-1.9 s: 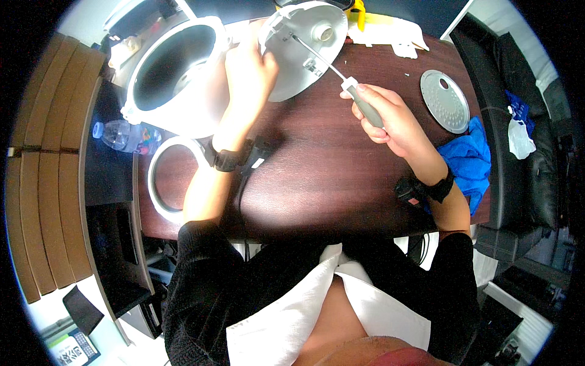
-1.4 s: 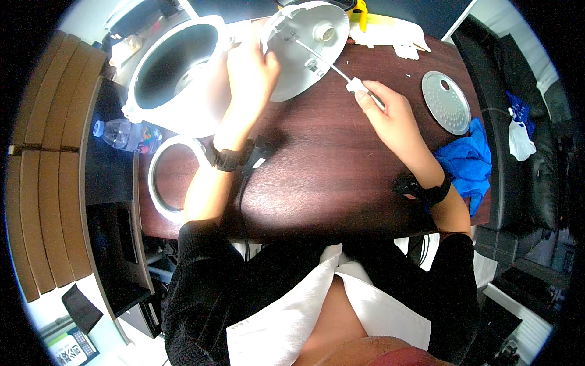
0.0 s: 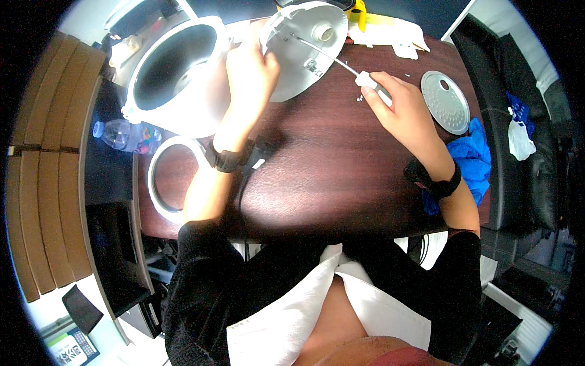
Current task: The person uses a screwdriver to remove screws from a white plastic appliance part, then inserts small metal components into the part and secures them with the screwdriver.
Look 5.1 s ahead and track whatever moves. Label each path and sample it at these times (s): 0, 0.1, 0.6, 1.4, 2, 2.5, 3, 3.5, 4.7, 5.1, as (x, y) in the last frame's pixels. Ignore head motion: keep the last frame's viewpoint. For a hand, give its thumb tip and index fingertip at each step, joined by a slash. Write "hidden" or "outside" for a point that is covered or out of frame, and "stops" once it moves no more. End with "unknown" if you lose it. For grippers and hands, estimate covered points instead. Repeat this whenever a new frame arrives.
gray and white screwdriver: (359, 76) (358, 72) (359, 69) (348, 84) (360, 70) (360, 70) (348, 84) (365, 74) (363, 71) (361, 70)
left hand: (266, 49)/(271, 20) (266, 48)/(271, 20) (271, 43)/(271, 24) (273, 46)/(276, 21) (270, 45)/(273, 21) (267, 47)/(273, 20) (276, 41)/(277, 22) (273, 44)/(275, 21) (273, 49)/(280, 21) (272, 49)/(280, 21)
right hand: (364, 89)/(369, 81) (364, 86)/(369, 77) (365, 83)/(372, 70) (358, 88)/(343, 100) (365, 83)/(371, 75) (366, 82)/(372, 70) (360, 83)/(342, 102) (370, 84)/(376, 78) stops

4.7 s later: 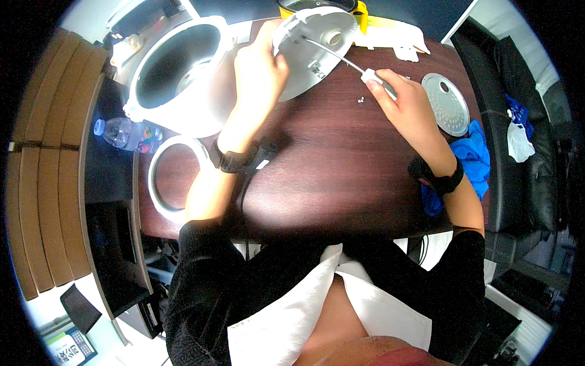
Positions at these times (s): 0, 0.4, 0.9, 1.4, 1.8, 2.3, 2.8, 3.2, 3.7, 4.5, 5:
gray and white screwdriver: (365, 73) (363, 72) (353, 83) (362, 71) (365, 66) (368, 52) (360, 81) (367, 68) (371, 65) (360, 77) (348, 86)
right hand: (369, 84)/(375, 78) (368, 80)/(374, 80) (362, 84)/(353, 99) (365, 81)/(374, 73) (370, 78)/(379, 69) (377, 65)/(386, 47) (371, 81)/(358, 96) (371, 80)/(381, 68) (376, 78)/(385, 63) (369, 74)/(361, 93) (359, 82)/(348, 106)

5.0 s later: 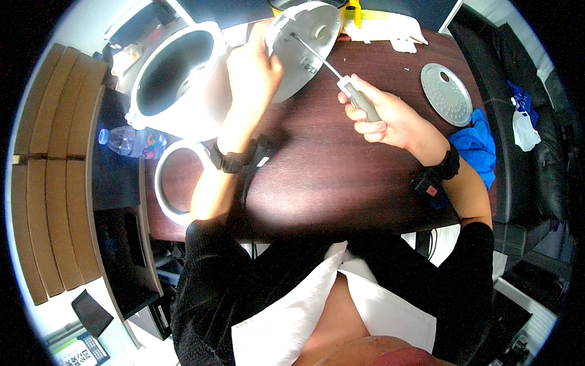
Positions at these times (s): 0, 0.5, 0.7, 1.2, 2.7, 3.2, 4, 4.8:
gray and white screwdriver: (343, 81) (369, 61) (367, 58) (364, 60) (352, 67) (360, 64) (368, 62) (372, 44)
left hand: (271, 50)/(274, 23) (274, 25)/(275, 12) (273, 25)/(279, 13) (275, 25)/(278, 13) (270, 27)/(273, 12) (276, 27)/(278, 13) (283, 25)/(285, 12) (284, 26)/(287, 10)
right hand: (353, 76)/(344, 101) (371, 72)/(380, 64) (371, 69)/(379, 62) (367, 69)/(374, 65) (356, 67)/(355, 88) (358, 62)/(363, 81) (368, 69)/(381, 69) (376, 50)/(383, 41)

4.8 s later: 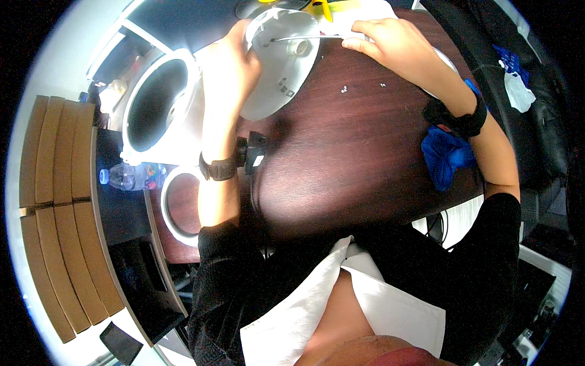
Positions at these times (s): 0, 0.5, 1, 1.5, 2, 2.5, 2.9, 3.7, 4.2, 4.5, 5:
gray and white screwdriver: (345, 38) (342, 55) (344, 53) (345, 47) (344, 49) (340, 52) (343, 52) (338, 52) (337, 56) (339, 56) (337, 40)
left hand: (253, 38)/(253, 22) (252, 38)/(252, 23) (257, 41)/(252, 31) (258, 33)/(249, 26) (255, 33)/(247, 26) (248, 34)/(242, 29) (244, 37)/(242, 27) (249, 33)/(240, 25) (250, 34)/(242, 28) (251, 32)/(244, 27) (253, 43)/(251, 29)
right hand: (349, 43)/(356, 32) (343, 56)/(348, 66) (346, 57)/(351, 54) (347, 52)/(357, 47) (346, 54)/(358, 51) (343, 57)/(354, 53) (345, 57)/(354, 52) (340, 55)/(352, 55) (340, 61)/(351, 58) (340, 61)/(354, 59) (341, 51)/(354, 31)

